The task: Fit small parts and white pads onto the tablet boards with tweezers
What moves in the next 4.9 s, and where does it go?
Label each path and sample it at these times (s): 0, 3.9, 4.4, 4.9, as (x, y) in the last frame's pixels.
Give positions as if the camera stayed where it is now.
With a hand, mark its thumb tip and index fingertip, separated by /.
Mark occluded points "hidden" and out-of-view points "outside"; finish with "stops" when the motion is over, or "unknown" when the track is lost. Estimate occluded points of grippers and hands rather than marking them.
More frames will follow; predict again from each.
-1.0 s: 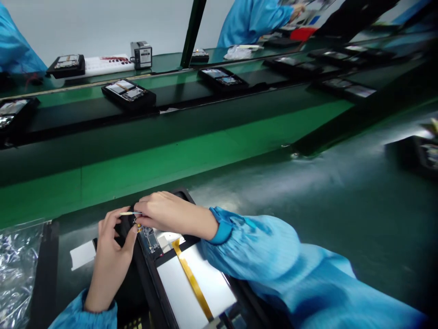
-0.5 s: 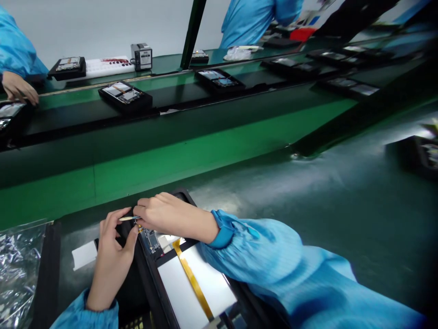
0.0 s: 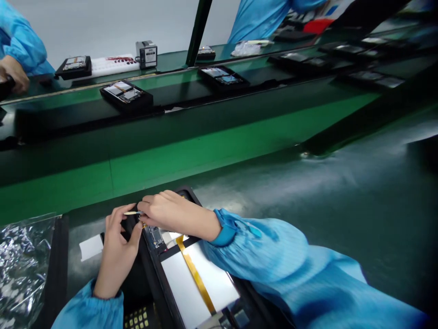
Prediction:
light blue tweezers with yellow end: (138, 213) (155, 266) (161, 194) (161, 194)
right hand: (145, 214)/(144, 213) (141, 280)/(159, 264) (147, 203)/(156, 192) (149, 205)/(156, 196)

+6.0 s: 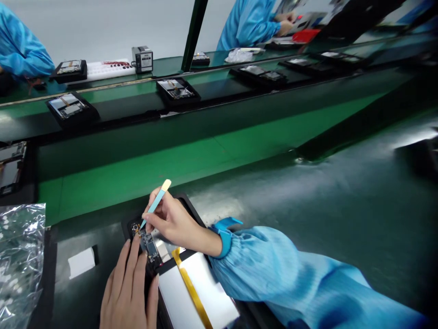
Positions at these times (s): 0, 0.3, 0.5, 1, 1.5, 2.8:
light blue tweezers with yellow end: (155, 204) (155, 204) (155, 203) (155, 203) (160, 196) (159, 197)
right hand: (143, 215)/(151, 208) (143, 215)/(150, 208) (142, 215)/(151, 207) (143, 214)/(153, 206) (149, 199)/(160, 192) (151, 194)/(158, 190)

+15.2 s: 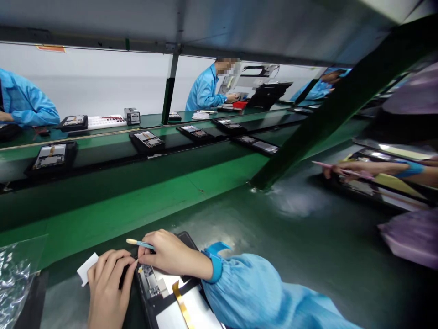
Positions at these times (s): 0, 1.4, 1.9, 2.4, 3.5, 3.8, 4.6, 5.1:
right hand: (143, 258)/(141, 263) (137, 261)/(139, 265) (136, 260)/(140, 266) (141, 264)/(139, 265) (141, 267)/(139, 261) (140, 263)/(139, 257) (140, 263)/(138, 254) (141, 263)/(136, 253)

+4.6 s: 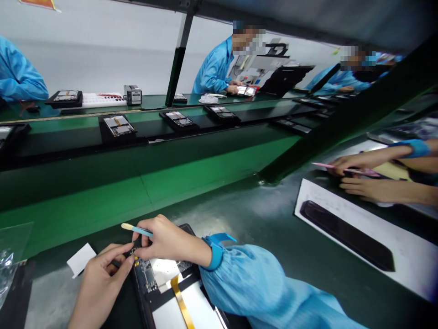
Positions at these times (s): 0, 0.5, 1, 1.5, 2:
left hand: (135, 254)/(136, 245) (135, 256)/(135, 246) (134, 257)/(134, 245) (134, 256)/(135, 247) (138, 249)/(126, 236)
right hand: (137, 255)/(135, 245) (138, 255)/(133, 244) (138, 253)/(133, 242) (131, 253)/(130, 243) (130, 236)/(139, 248)

